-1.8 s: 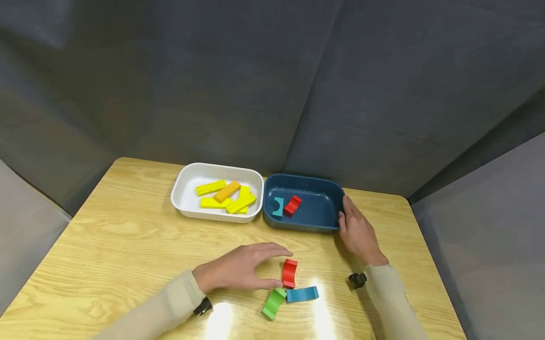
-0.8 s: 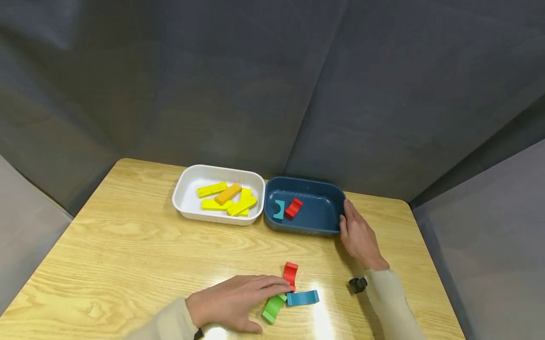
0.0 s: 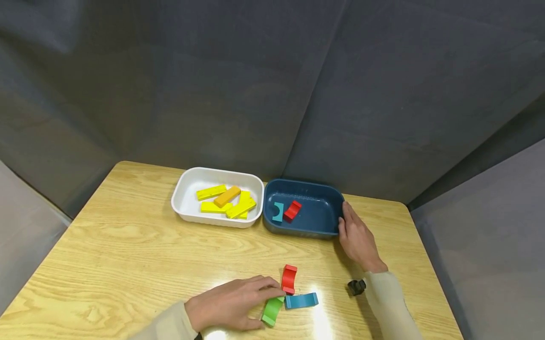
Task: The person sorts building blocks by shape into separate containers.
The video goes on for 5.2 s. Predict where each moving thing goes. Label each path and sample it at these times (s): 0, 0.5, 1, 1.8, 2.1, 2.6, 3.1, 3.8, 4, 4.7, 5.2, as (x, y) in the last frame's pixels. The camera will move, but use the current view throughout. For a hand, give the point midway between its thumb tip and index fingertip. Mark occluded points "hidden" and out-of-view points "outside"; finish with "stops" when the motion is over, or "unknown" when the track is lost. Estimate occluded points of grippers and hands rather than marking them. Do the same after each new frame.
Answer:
green arch block: (272, 311) (272, 310) (272, 310) (278, 281) (282, 264) (290, 232) (299, 213) (306, 207) (306, 207) (309, 214) (309, 214)
left hand: (285, 306) (283, 305) (284, 305) (287, 279) (292, 261) (299, 232) (308, 213) (315, 206) (315, 206) (314, 208) (312, 213)

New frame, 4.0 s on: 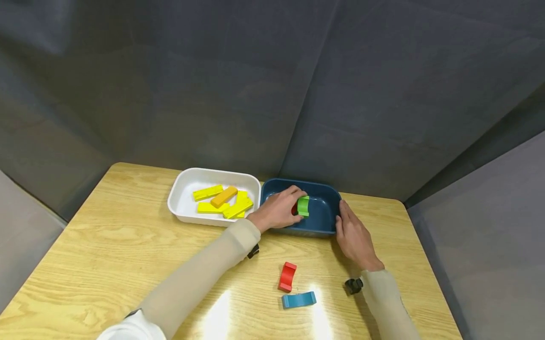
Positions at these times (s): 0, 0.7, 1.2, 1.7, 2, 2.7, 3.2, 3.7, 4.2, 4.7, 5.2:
left hand: (312, 205) (311, 207) (310, 212) (306, 225) (304, 236) (295, 264) (290, 268) (294, 270) (296, 273) (296, 271) (297, 267)

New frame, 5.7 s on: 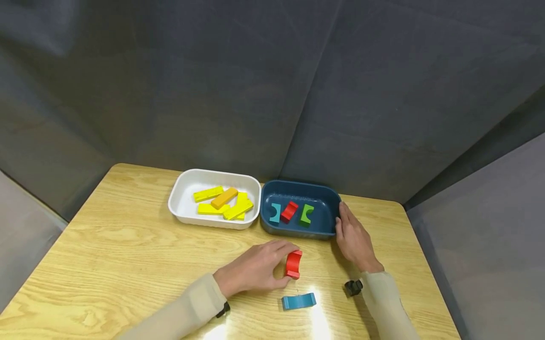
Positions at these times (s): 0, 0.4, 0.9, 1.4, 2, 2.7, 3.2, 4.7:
red arch block: (293, 264) (298, 249) (305, 230) (304, 216) (303, 212) (299, 221) stops
left hand: (303, 261) (307, 247) (313, 229) (313, 213) (311, 210) (312, 207) (312, 209) (307, 274)

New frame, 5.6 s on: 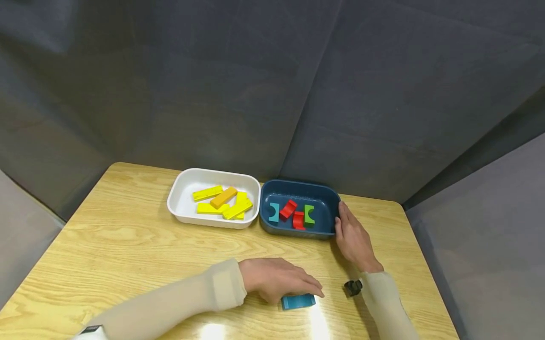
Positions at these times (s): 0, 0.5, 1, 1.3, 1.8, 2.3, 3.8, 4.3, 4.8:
long blue arch block: (298, 301) (298, 303) (298, 301) (302, 295) (304, 283) (305, 253) (295, 207) (294, 208) (290, 216)
left hand: (308, 293) (307, 297) (310, 296) (313, 292) (314, 278) (314, 251) (306, 205) stops

